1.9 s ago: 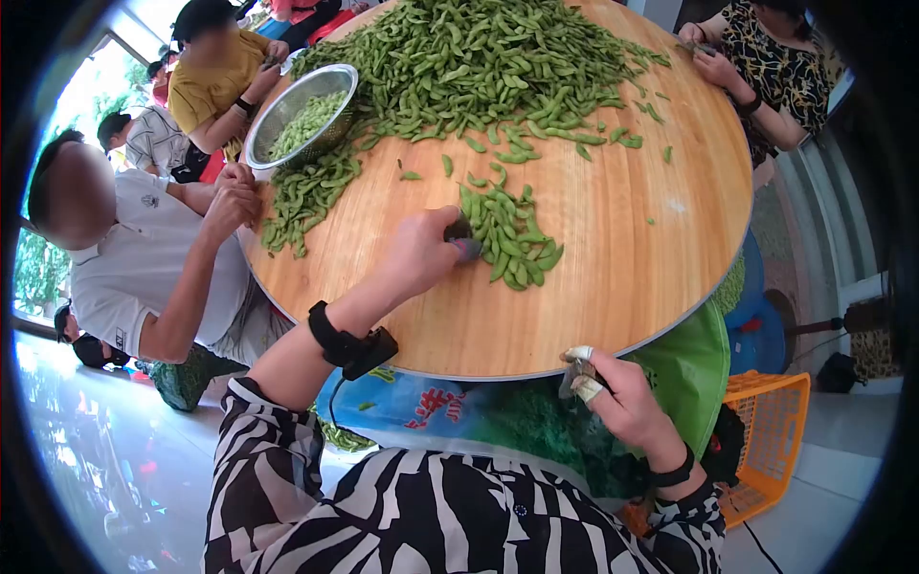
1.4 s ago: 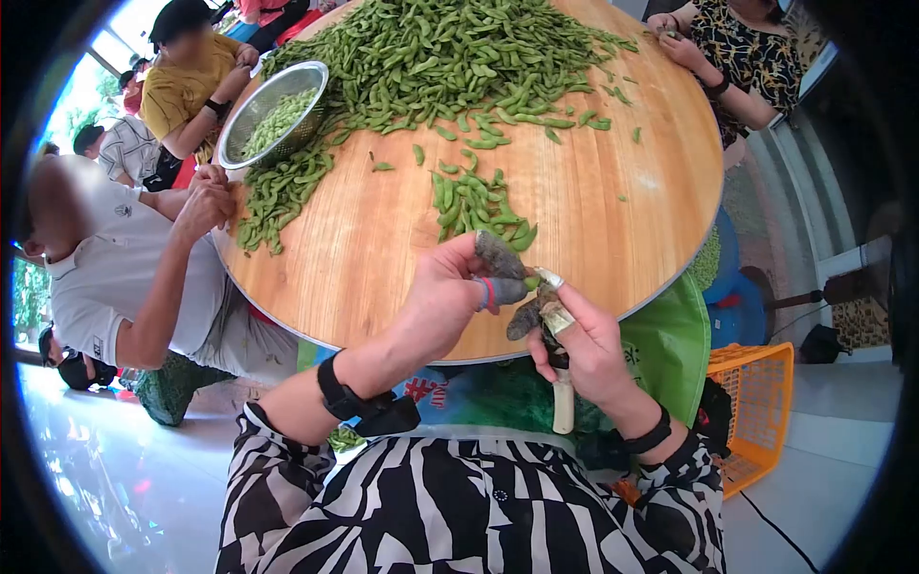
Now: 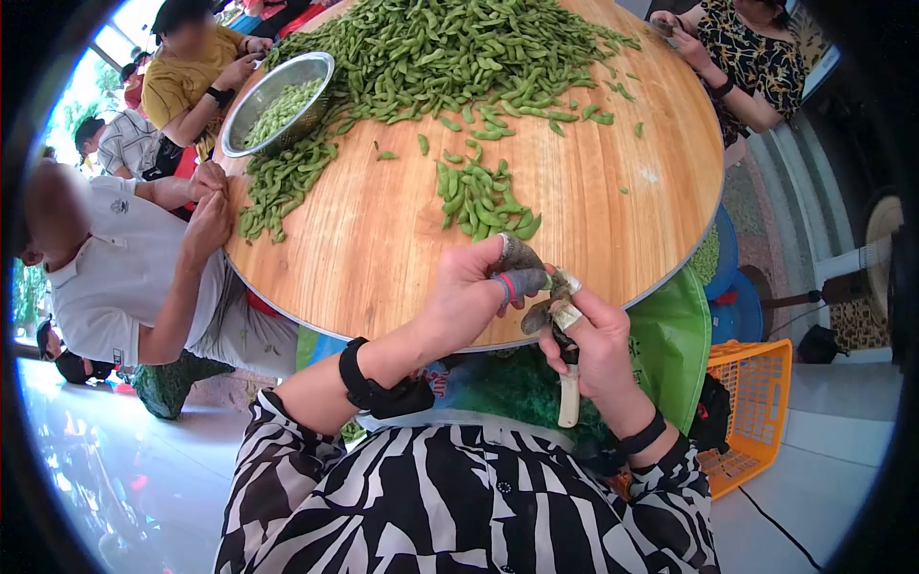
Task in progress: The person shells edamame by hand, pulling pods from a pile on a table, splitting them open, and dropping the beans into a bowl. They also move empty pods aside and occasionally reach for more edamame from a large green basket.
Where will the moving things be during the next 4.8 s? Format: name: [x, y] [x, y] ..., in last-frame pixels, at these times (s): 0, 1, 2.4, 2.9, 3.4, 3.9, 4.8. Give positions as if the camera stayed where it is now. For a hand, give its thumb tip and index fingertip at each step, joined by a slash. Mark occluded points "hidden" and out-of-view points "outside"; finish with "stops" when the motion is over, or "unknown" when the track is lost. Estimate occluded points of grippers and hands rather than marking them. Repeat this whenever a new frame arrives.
small knife with cream handle: [567, 359] [547, 353] [570, 360] [573, 373] [567, 379] [565, 380] [625, 340]
green edamame pod: hidden hidden [542, 278] [540, 297] [541, 287] [540, 292] [536, 307]
left hand: [534, 280]/[538, 269] [388, 318]/[381, 309] [528, 289]/[534, 274] [516, 285]/[534, 291] [505, 303]/[532, 277] [507, 311]/[520, 287] [513, 314]/[518, 325]
right hand: [560, 306]/[543, 269] [536, 363]/[538, 351] [566, 303]/[542, 269] [568, 314]/[537, 288] [561, 306]/[532, 275] [557, 309]/[532, 278] [623, 246]/[610, 238]

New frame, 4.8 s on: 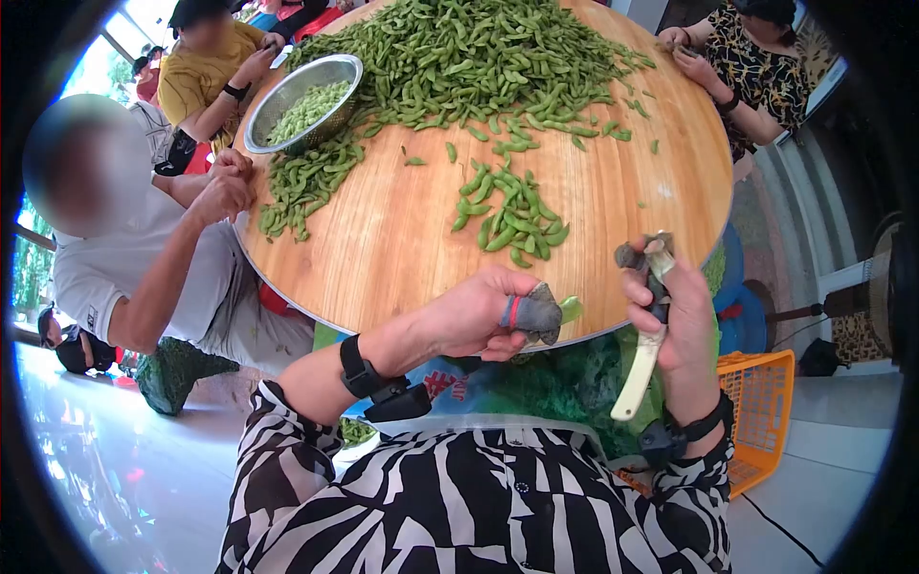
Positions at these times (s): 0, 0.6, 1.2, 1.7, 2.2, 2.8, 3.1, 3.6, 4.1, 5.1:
small knife with cream handle: [648, 342] [599, 354] [568, 347] [591, 366] [586, 363] [600, 369] [604, 373] [602, 376] [623, 372] [605, 372]
green edamame pod: [567, 310] [558, 329] hidden hidden hidden hidden hidden hidden hidden hidden
green edamame pod: hidden hidden hidden [470, 209] [563, 280] [575, 295] [575, 296] [586, 286] [586, 288] [570, 311]
left hand: [545, 316]/[550, 327] [549, 320]/[552, 334] [362, 333]/[358, 325] [462, 221]/[461, 208] [553, 291]/[552, 273] [559, 303]/[555, 280] [563, 310]/[566, 288] [566, 296]/[580, 276] [571, 285]/[571, 284] [565, 329]/[577, 304]
right hand: [647, 255]/[635, 247] [566, 332]/[561, 315] [561, 366]/[551, 347] [577, 331]/[551, 312] [586, 300]/[556, 273] [594, 311]/[565, 286] [605, 314]/[575, 286] [603, 308]/[579, 274] [607, 310]/[586, 295] [593, 317]/[577, 320]

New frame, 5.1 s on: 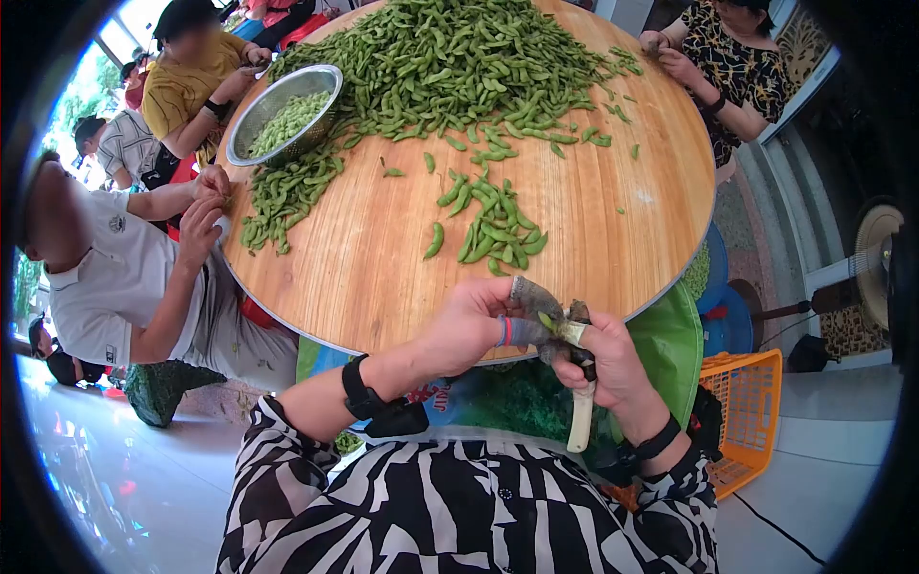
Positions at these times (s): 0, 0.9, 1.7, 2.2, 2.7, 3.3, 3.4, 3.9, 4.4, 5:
small knife with cream handle: [583, 382] [576, 384] [577, 382] [572, 383] [570, 354] [583, 331] [588, 338] [568, 381] [575, 385] [583, 387]
green edamame pod: [547, 321] [550, 310] [549, 315] [548, 324] [544, 338] [524, 376] hidden hidden hidden hidden
green edamame pod: [435, 240] [435, 240] [435, 240] [435, 240] [435, 240] [435, 240] [435, 240] [434, 236] [547, 298] [567, 305]
left hand: [542, 340]/[553, 315] [540, 321]/[531, 278] [537, 320]/[531, 274] [532, 327]/[529, 281] [533, 338]/[545, 300] [510, 375]/[529, 359] [451, 367]/[463, 357] [428, 255]/[419, 240] [527, 309]/[531, 295] [545, 316]/[546, 299]
right hand: [570, 327]/[554, 330] [573, 330]/[546, 302] [565, 336]/[544, 306] [561, 338]/[539, 315] [553, 356]/[547, 328] [575, 335]/[573, 313] [580, 342]/[571, 320] [568, 335]/[544, 326] [576, 324]/[545, 291] [580, 333]/[557, 295]

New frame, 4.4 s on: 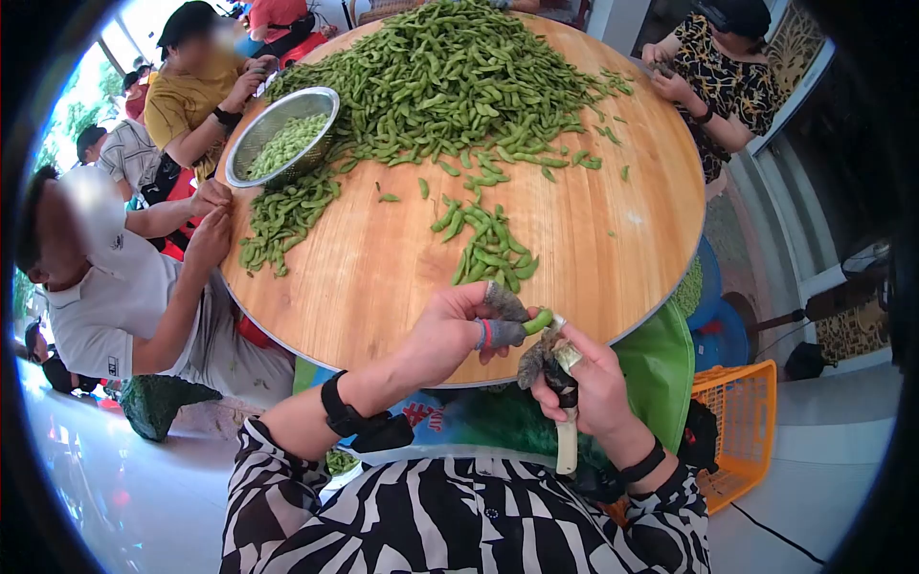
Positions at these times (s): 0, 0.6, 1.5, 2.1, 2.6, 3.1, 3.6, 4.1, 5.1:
small knife with cream handle: [566, 405] [573, 406] [582, 408] [599, 415] [596, 408] [585, 408] [584, 409] [572, 377] [552, 417]
green edamame pod: [537, 321] [556, 328] [555, 328] [558, 357] [572, 348] [561, 343] [559, 356] [550, 368] hidden
left hand: [518, 333]/[521, 319] [535, 339]/[536, 322] [532, 335]/[537, 326] [552, 365]/[561, 350] [562, 355]/[566, 343] [558, 350]/[563, 336] [542, 354]/[551, 344] [536, 358]/[545, 360] [434, 433]/[447, 424]
right hand: [565, 346]/[536, 314] [570, 354]/[547, 318] [575, 347]/[544, 321] [586, 370]/[561, 341] [591, 370]/[572, 334] [581, 366]/[560, 332] [572, 367]/[553, 340] [555, 379]/[557, 357] [544, 425]/[543, 411]

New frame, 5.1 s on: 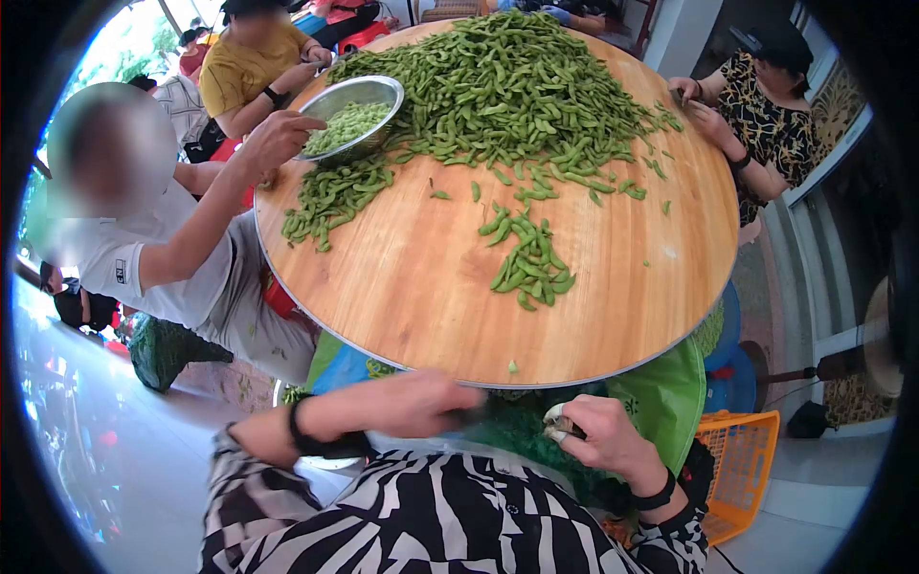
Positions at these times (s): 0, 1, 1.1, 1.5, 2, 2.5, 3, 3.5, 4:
small knife with cream handle: [567, 428] [577, 402] [572, 401] [561, 402] [559, 399] [574, 410] [586, 420] [586, 402] [577, 403]
green edamame pod: hidden [535, 312] [553, 326] [553, 330] [550, 330] [568, 387] hidden hidden hidden
green edamame pod: hidden [497, 261] [497, 261] [497, 261] [497, 261] [497, 261] [497, 261] [498, 261] [559, 327]
left hand: [452, 426]/[466, 419] [521, 317]/[524, 301] [530, 333]/[535, 315] [542, 341]/[547, 315] [535, 336]/[541, 309] [560, 362]/[567, 352] [420, 391]/[433, 382] [496, 270]/[497, 254] [544, 330]/[554, 315]
right hand: [558, 434]/[560, 421] [580, 356]/[561, 330] [576, 355]/[556, 327] [572, 352]/[554, 322] [562, 355]/[554, 320] [571, 405]/[578, 368] [568, 422]/[576, 402] [576, 404]/[575, 376] [583, 357]/[564, 330]

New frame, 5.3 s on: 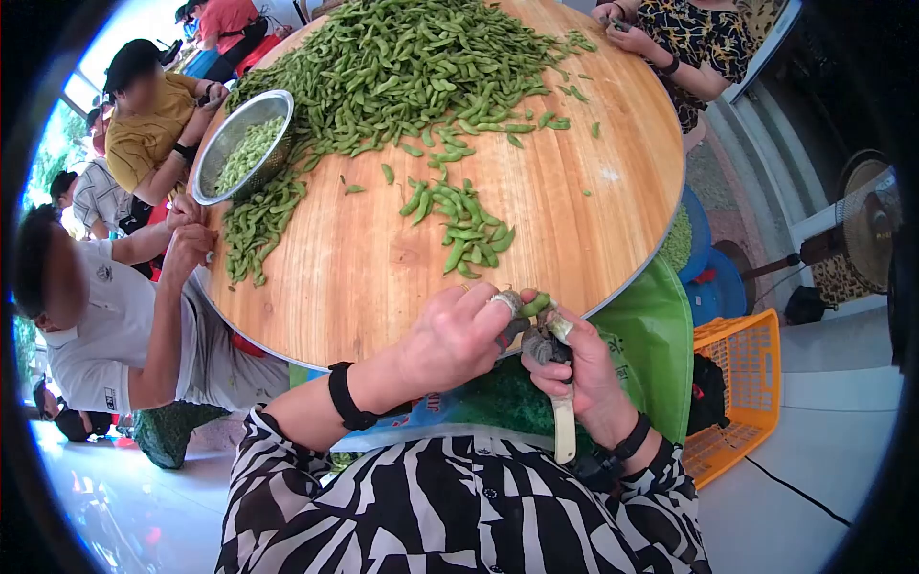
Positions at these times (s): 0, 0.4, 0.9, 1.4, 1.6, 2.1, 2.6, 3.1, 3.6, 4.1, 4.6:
small knife with cream handle: [561, 390] [566, 384] [574, 364] [560, 349] [549, 376] [567, 387] [527, 382] [522, 362] [554, 355] [575, 364] [571, 372]
green edamame pod: [536, 304] [543, 293] [545, 314] [538, 350] [529, 365] [536, 395] [487, 385] hidden hidden hidden hidden
green edamame pod: hidden hidden hidden hidden hidden hidden hidden hidden [419, 197] [549, 262] [563, 275]
left hand: [499, 326]/[522, 297] [525, 301]/[528, 294] [519, 325]/[527, 324] [516, 364]/[518, 352] [509, 374]/[519, 362] [503, 398]/[520, 379] [453, 388]/[468, 368] [230, 204]/[241, 199] [410, 204]/[407, 194] [543, 274]/[540, 251] [549, 292]/[550, 266]
right hand: [557, 318]/[525, 299] [561, 311]/[530, 285] [543, 333]/[542, 310] [551, 358]/[554, 340] [546, 379]/[551, 366] [559, 394]/[556, 379] [525, 388]/[517, 367] [509, 373]/[502, 345] [557, 356]/[539, 326] [583, 306]/[558, 268] [582, 306]/[551, 273]

